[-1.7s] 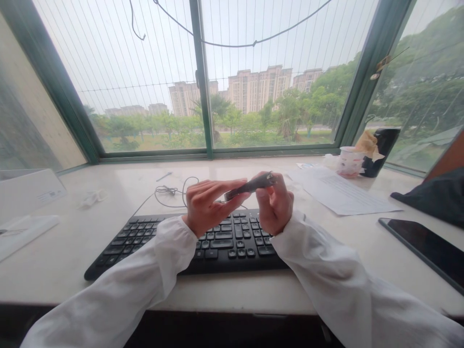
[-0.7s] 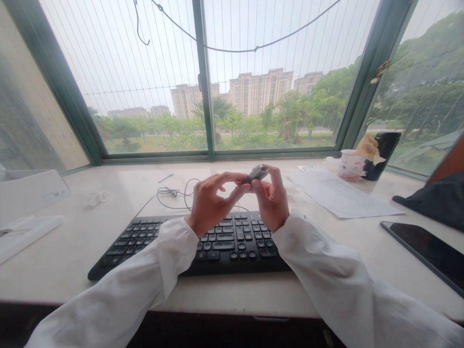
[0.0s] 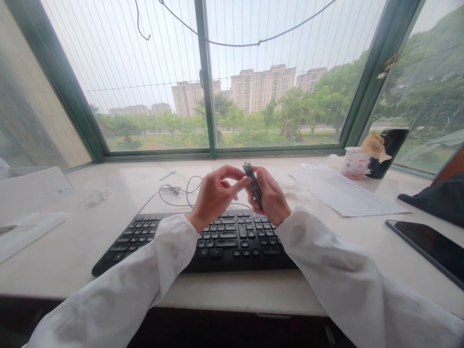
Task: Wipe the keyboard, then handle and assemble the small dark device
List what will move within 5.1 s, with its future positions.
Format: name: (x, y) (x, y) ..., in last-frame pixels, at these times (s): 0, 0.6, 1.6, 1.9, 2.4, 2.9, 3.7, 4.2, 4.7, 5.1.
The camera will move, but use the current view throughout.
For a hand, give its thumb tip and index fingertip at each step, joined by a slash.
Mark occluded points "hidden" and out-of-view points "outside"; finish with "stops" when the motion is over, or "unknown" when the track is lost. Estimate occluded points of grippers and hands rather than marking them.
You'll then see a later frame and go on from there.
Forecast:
small dark stick-shaped device: (253, 184) (254, 187) (250, 181) (252, 182) (244, 175) (243, 174) (250, 176) (252, 180) (249, 177) (248, 178)
right hand: (257, 167)/(246, 171) (257, 168)/(246, 176) (254, 171)/(248, 189) (258, 173)/(248, 190) (256, 180)/(252, 172) (251, 182)/(247, 173) (253, 182)/(251, 173) (256, 183)/(252, 178) (251, 183)/(250, 177) (249, 184)/(250, 177)

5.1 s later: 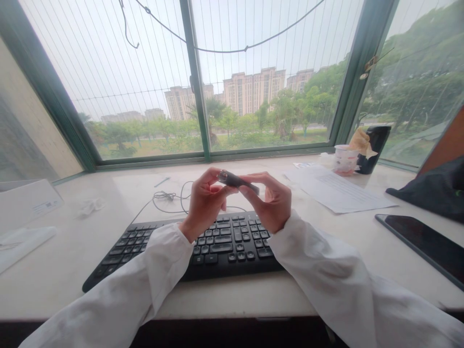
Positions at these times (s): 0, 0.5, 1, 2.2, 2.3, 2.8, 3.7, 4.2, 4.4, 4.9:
small dark stick-shaped device: (239, 182) (238, 181) (238, 187) (256, 175) (259, 174) (261, 181) (261, 189) stops
left hand: (240, 187)/(228, 181) (231, 175)/(235, 169) (235, 177)/(241, 174) (240, 193)/(242, 197) (242, 194)/(244, 198) (249, 202)/(249, 199) (241, 211)/(241, 211) stops
right hand: (240, 188)/(240, 181) (256, 184)/(245, 175) (235, 192)/(229, 192) (240, 180)/(244, 187) (242, 180)/(247, 187) (245, 189)/(250, 197) (245, 210)/(255, 209) (243, 208)/(257, 210) stops

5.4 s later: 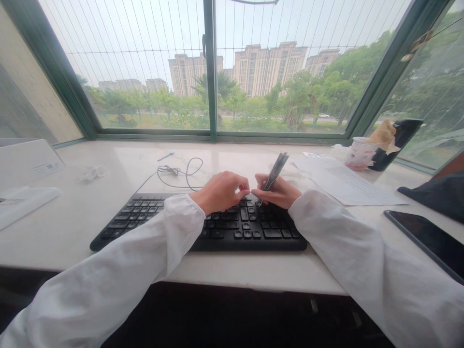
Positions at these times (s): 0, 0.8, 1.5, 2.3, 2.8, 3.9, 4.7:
small dark stick-shaped device: (273, 175) (276, 169) (273, 172) (272, 173) (269, 174) stops
left hand: (249, 191)/(248, 193) (251, 196)/(251, 195) (247, 193)/(250, 197) (249, 193)/(249, 197) (248, 194)/(250, 198) (261, 205)/(262, 201) (260, 206)/(260, 203)
right hand: (251, 193)/(264, 192) (253, 186)/(267, 186) (254, 197)/(263, 191) (258, 202)/(260, 197) (256, 200)/(259, 197) (249, 189)/(257, 192) (251, 189)/(260, 192)

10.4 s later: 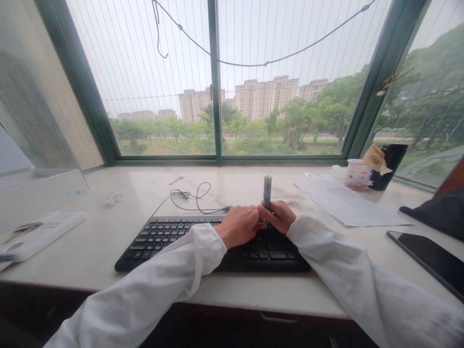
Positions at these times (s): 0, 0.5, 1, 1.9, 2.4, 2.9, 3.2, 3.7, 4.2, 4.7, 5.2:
right hand: (257, 209)/(263, 220) (258, 214)/(262, 220) (257, 207)/(262, 219) (259, 210)/(263, 218) (257, 211)/(260, 218) (259, 215)/(261, 220) (259, 217)/(262, 221) (259, 219)/(261, 221) (260, 219)/(261, 221) (260, 218)/(262, 220) (257, 207)/(263, 216)

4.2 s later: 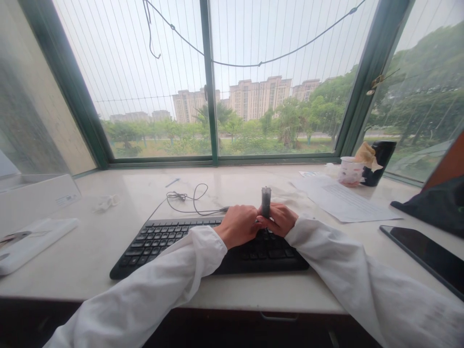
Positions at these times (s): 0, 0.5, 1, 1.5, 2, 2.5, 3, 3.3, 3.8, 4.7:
small dark stick-shaped device: (265, 204) (266, 203) (262, 195) (261, 194) (264, 193) (265, 193) (263, 194) (262, 194) (264, 195) (266, 196)
right hand: (258, 218)/(259, 220) (258, 217)/(260, 219) (255, 206)/(261, 215) (252, 205)/(262, 216) (256, 210)/(261, 214) (259, 215)/(260, 215) (259, 214)/(258, 214) (257, 214)/(259, 214) (256, 214)/(260, 215) (258, 210)/(259, 215)

